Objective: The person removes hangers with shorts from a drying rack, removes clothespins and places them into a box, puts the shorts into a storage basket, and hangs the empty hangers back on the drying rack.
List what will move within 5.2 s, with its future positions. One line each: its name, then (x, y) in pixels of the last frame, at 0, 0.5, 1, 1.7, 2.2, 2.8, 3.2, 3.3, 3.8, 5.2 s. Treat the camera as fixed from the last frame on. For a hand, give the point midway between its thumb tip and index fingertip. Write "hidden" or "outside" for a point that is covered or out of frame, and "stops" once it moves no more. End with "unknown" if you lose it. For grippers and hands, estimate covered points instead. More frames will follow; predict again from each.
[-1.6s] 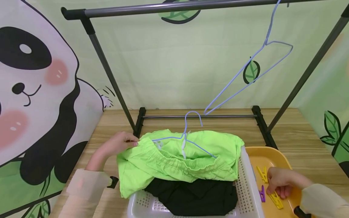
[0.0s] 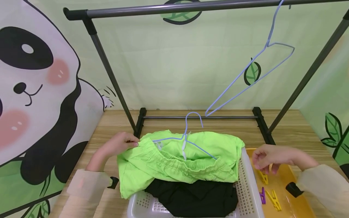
neon green shorts: (181, 159) (181, 159) (181, 159) (181, 159) (181, 159) (181, 160) (180, 160) (181, 159) (182, 158) (180, 149)
light blue wire hanger: (184, 148) (184, 148) (184, 148) (184, 148) (184, 149) (184, 150) (184, 146) (184, 145) (185, 142) (176, 132)
right hand: (247, 162) (232, 153) (221, 150) (213, 157) (212, 159) (212, 160) (213, 154) (214, 153) (217, 146) (214, 131)

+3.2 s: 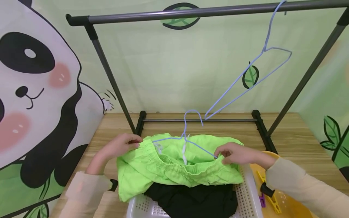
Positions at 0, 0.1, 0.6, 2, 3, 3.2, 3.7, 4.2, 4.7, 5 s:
neon green shorts: (180, 162) (181, 162) (181, 161) (179, 151) (181, 156) stops
light blue wire hanger: (183, 148) (183, 148) (185, 145) (176, 134) (171, 146) (170, 146) (166, 145) (162, 145) stops
left hand: (142, 141) (143, 140) (147, 136) (154, 125) (158, 138) (157, 137) (154, 137) (150, 137) (148, 138) (148, 140)
right hand: (213, 157) (214, 155) (216, 149) (213, 134) (208, 141) (209, 142) (218, 143) (225, 144) (229, 153) (229, 160)

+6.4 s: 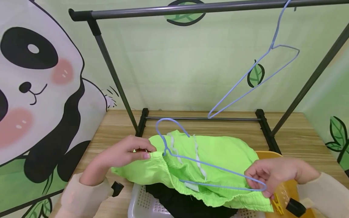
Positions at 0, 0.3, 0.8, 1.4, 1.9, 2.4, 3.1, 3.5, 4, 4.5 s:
neon green shorts: (192, 169) (192, 170) (188, 164) stops
light blue wire hanger: (169, 162) (167, 165) (170, 158) (172, 158) (172, 158) (174, 159) (181, 161) (191, 158) (205, 152) (216, 144)
left hand: (152, 153) (150, 155) (155, 147) (158, 148) (158, 145) (159, 145) (156, 146) (154, 146) (152, 145) (149, 144)
right hand: (252, 185) (254, 186) (240, 173) (230, 166) (222, 163) (214, 164) (222, 164) (233, 160) (247, 152) (254, 142)

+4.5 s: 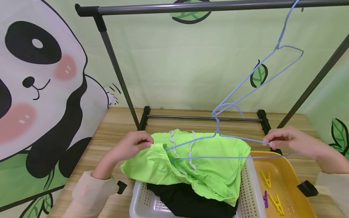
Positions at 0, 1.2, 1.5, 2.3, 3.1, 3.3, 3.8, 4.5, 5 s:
light blue wire hanger: (218, 144) (240, 131) (249, 121) (253, 88) (267, 53) (270, 46) (274, 34) (269, 46) (263, 62)
right hand: (257, 142) (279, 128) (285, 123) (285, 102) (293, 77) (292, 71) (288, 62) (284, 65) (278, 74)

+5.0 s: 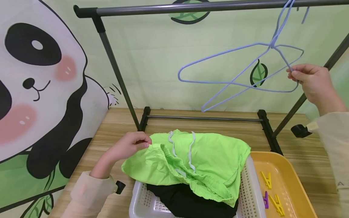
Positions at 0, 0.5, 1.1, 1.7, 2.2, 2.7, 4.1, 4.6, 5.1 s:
light blue wire hanger: (262, 62) (264, 67) (267, 66) (274, 63) stops
right hand: (278, 73) (276, 71) (287, 59) unknown

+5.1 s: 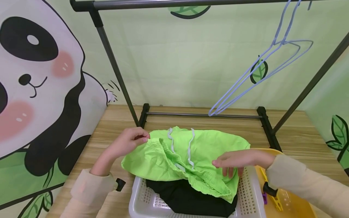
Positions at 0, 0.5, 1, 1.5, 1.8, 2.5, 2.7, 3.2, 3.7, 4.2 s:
neon green shorts: (188, 161) (188, 160) (188, 161) (188, 161) (188, 159) (189, 158) (190, 158) (192, 156) (191, 158) (196, 166)
right hand: (208, 160) (212, 172) (215, 178) (214, 180) (218, 178) (229, 168) (231, 165) (233, 152) (233, 142) (246, 130)

